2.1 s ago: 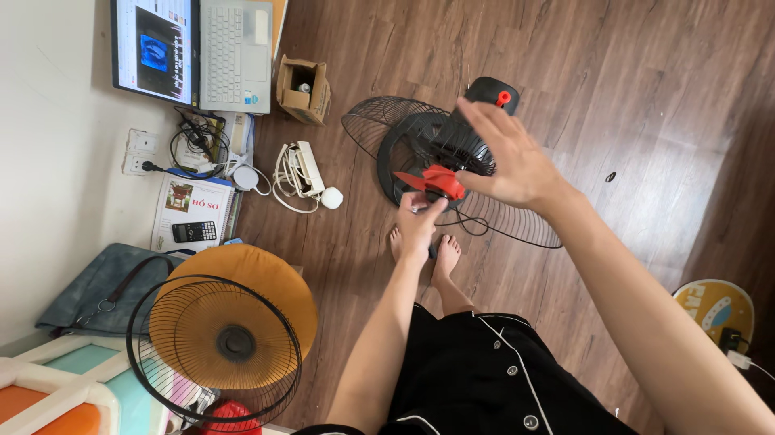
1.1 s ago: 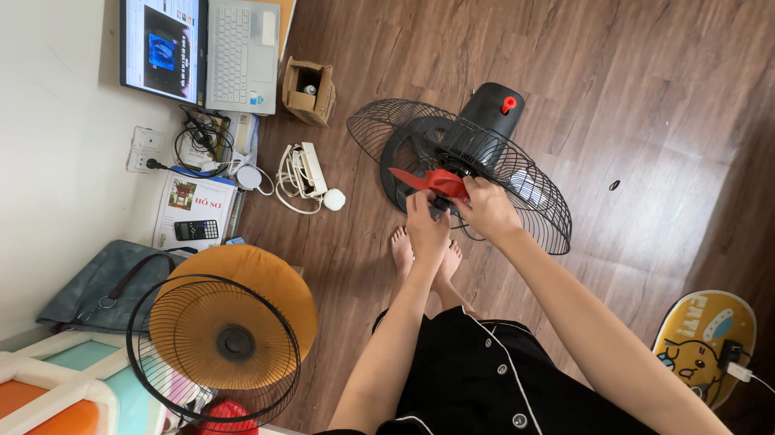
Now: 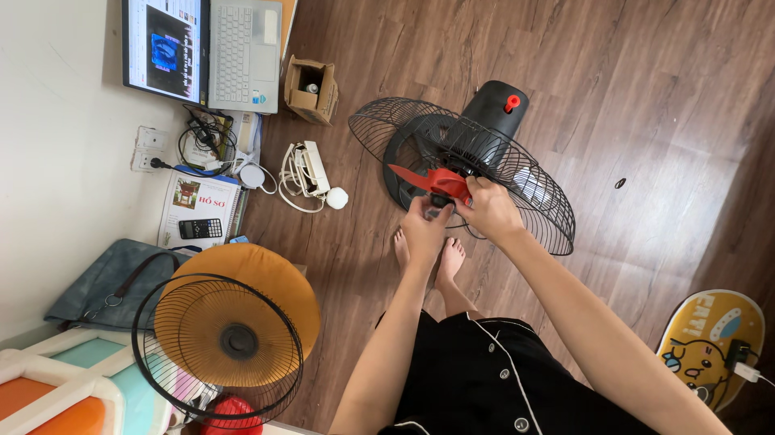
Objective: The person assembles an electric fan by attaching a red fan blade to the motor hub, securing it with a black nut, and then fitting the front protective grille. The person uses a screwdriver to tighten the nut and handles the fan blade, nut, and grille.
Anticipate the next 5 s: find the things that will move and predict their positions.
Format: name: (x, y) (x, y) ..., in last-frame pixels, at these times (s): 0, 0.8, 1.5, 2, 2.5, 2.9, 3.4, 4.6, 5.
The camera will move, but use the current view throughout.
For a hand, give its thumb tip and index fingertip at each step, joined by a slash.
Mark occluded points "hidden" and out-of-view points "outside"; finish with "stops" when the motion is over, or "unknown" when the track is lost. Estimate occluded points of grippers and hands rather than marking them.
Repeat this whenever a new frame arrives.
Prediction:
red fan blade: (444, 182) (445, 184) (446, 180) (447, 179) (452, 187) (457, 189) (472, 192) stops
black blade nut: (440, 201) (442, 200) (443, 201) (444, 200) (450, 205) (456, 206) stops
black pedestal fan with rear grille: (472, 146) (473, 145) (474, 144) (475, 142) (473, 147) (478, 148) (492, 149) (482, 143) (482, 143)
left hand: (451, 204)/(436, 199) (445, 211)/(439, 199) (440, 200)/(435, 198) (447, 210)/(440, 195) (453, 212)/(441, 199) (453, 220)/(444, 201) (462, 185)/(457, 173) (460, 186)/(458, 184) (461, 185)/(461, 182)
right hand: (457, 202)/(469, 180) (453, 203)/(469, 188) (458, 199)/(472, 181) (458, 200)/(471, 183) (451, 209)/(463, 215) (454, 210)/(452, 216) (470, 210)/(462, 208) (470, 217)/(450, 216) (467, 216)/(456, 208)

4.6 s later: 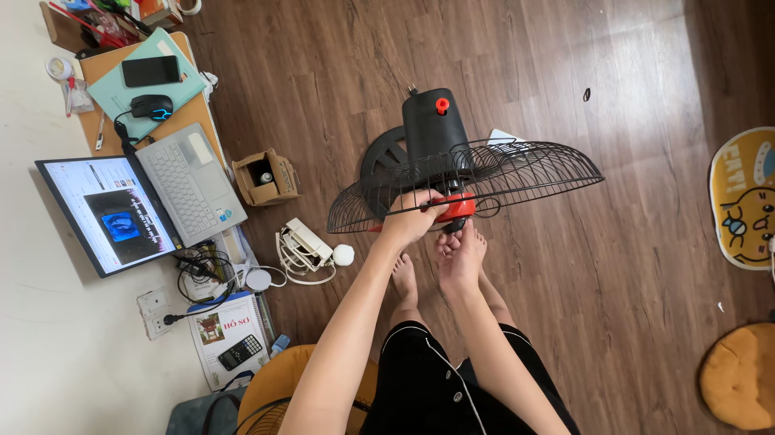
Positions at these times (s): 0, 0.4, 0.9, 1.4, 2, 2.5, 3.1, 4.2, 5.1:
left hand: (446, 205)/(443, 201) (446, 203)/(444, 199) (446, 205)/(443, 200) (445, 204)/(441, 202) (445, 202)/(441, 200) (445, 204)/(440, 204) (445, 205)/(440, 204) (446, 203)/(443, 201) (438, 220)/(434, 197)

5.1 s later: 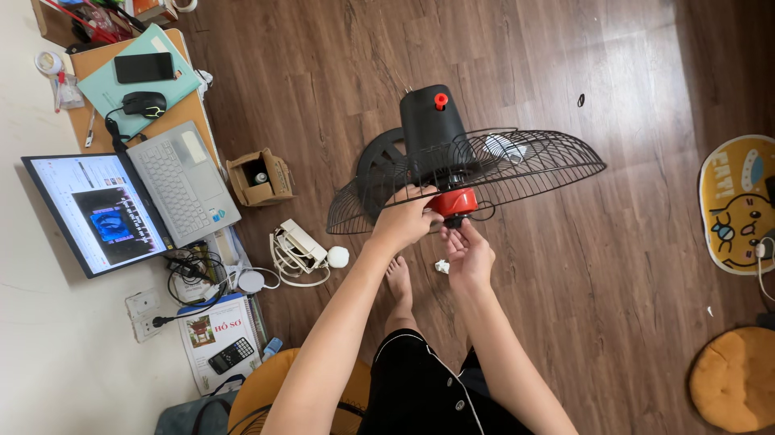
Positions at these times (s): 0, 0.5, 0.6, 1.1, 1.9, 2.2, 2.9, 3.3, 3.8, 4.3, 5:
red fan blade: (454, 202) (455, 201) (454, 199) (456, 195) (458, 197) (460, 194) (464, 193) (460, 189) (473, 176) (473, 168) (458, 197)
black blade nut: (454, 221) (458, 219) (459, 217) (459, 214) (465, 214) (463, 213) (471, 211) (467, 206) (485, 185) (480, 181) (466, 212)
left hand: (441, 217)/(437, 194) (444, 216)/(437, 180) (443, 215)/(435, 178) (436, 209)/(438, 175) (443, 213)/(441, 178) (442, 210)/(442, 178) (451, 211)/(445, 178) (451, 205)/(446, 172) (464, 192)/(457, 160) (461, 182)/(458, 156) (448, 214)/(441, 183)
right hand: (468, 221)/(460, 224) (468, 222)/(470, 220) (457, 224)/(469, 218) (473, 210)/(461, 221) (464, 213)/(470, 219) (475, 206)/(472, 221) (470, 216)/(473, 213) (482, 208)/(471, 214) (494, 183)/(484, 178) (487, 176)/(474, 179) (465, 216)/(471, 211)

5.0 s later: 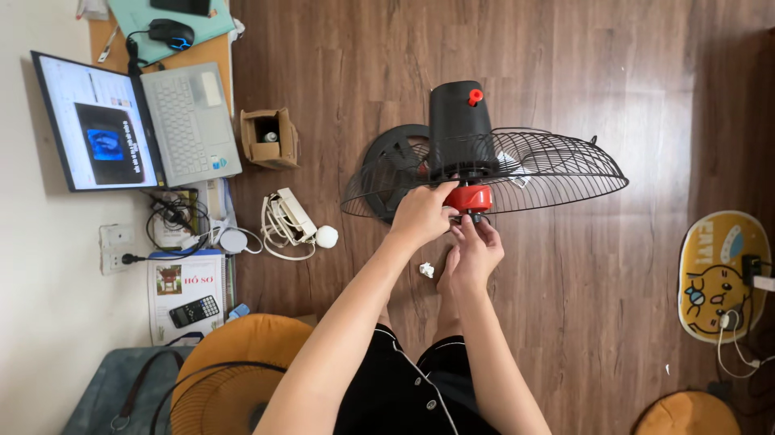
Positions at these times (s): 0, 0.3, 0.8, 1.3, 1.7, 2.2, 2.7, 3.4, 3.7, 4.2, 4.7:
red fan blade: (469, 198) (470, 196) (467, 193) (467, 194) (467, 189) (466, 181) (464, 185) stops
black blade nut: (471, 216) (469, 216) (466, 213) (468, 214) (466, 212) (466, 211) (464, 212) (463, 202) (464, 210) stops
left hand: (455, 212)/(456, 180) (455, 211)/(456, 178) (453, 206)/(453, 173) (450, 207)/(451, 173) (450, 200)/(453, 167) (445, 198)/(449, 158) (442, 200)/(449, 165) (445, 197)/(448, 161) (440, 202)/(448, 159) stops
right hand: (470, 220)/(475, 217) (488, 217)/(468, 218) (477, 212)/(474, 213) (472, 220)/(475, 216) (482, 214)/(462, 222) (485, 211)/(458, 212) (479, 213)/(465, 208) (449, 211)/(468, 203) (475, 209)/(465, 210) (468, 218)/(473, 215) (475, 213)/(460, 217)

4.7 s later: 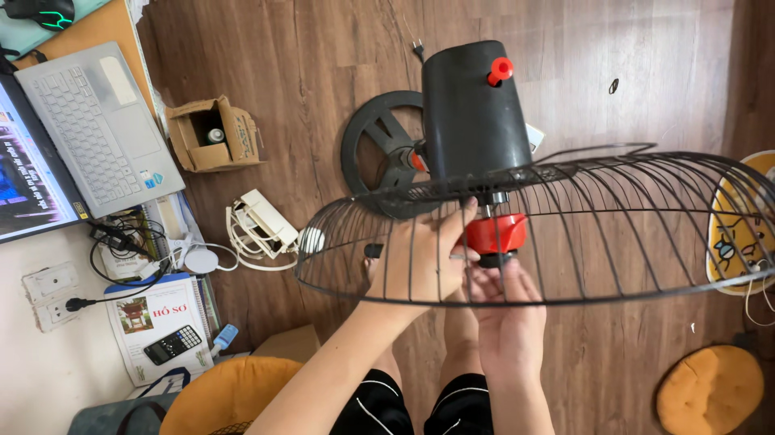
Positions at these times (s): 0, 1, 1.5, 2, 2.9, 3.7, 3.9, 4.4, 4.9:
black blade nut: (494, 259) (491, 258) (489, 260) (488, 256) (476, 249) (477, 239) (485, 249) (483, 245) (476, 239)
right hand: (516, 262)/(493, 264) (515, 260)/(483, 260) (513, 261)/(481, 255) (486, 265)/(501, 255) (498, 248)/(469, 247) (485, 240)/(485, 237) (476, 261)/(502, 251) (475, 250)/(485, 242) (495, 238)/(460, 241)

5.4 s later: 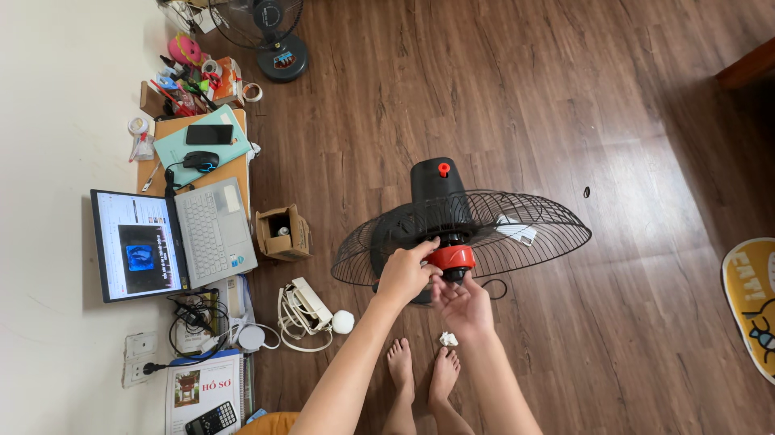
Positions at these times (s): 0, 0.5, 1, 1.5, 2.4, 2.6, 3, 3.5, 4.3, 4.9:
right hand: (467, 273)/(446, 278) (476, 273)/(457, 278) (450, 275)/(464, 275) (447, 278)/(462, 279) (445, 275)/(462, 279) (464, 266)/(457, 283) (471, 269)/(452, 276) (457, 270)/(454, 281) (460, 275)/(456, 288) (455, 278)/(459, 293)

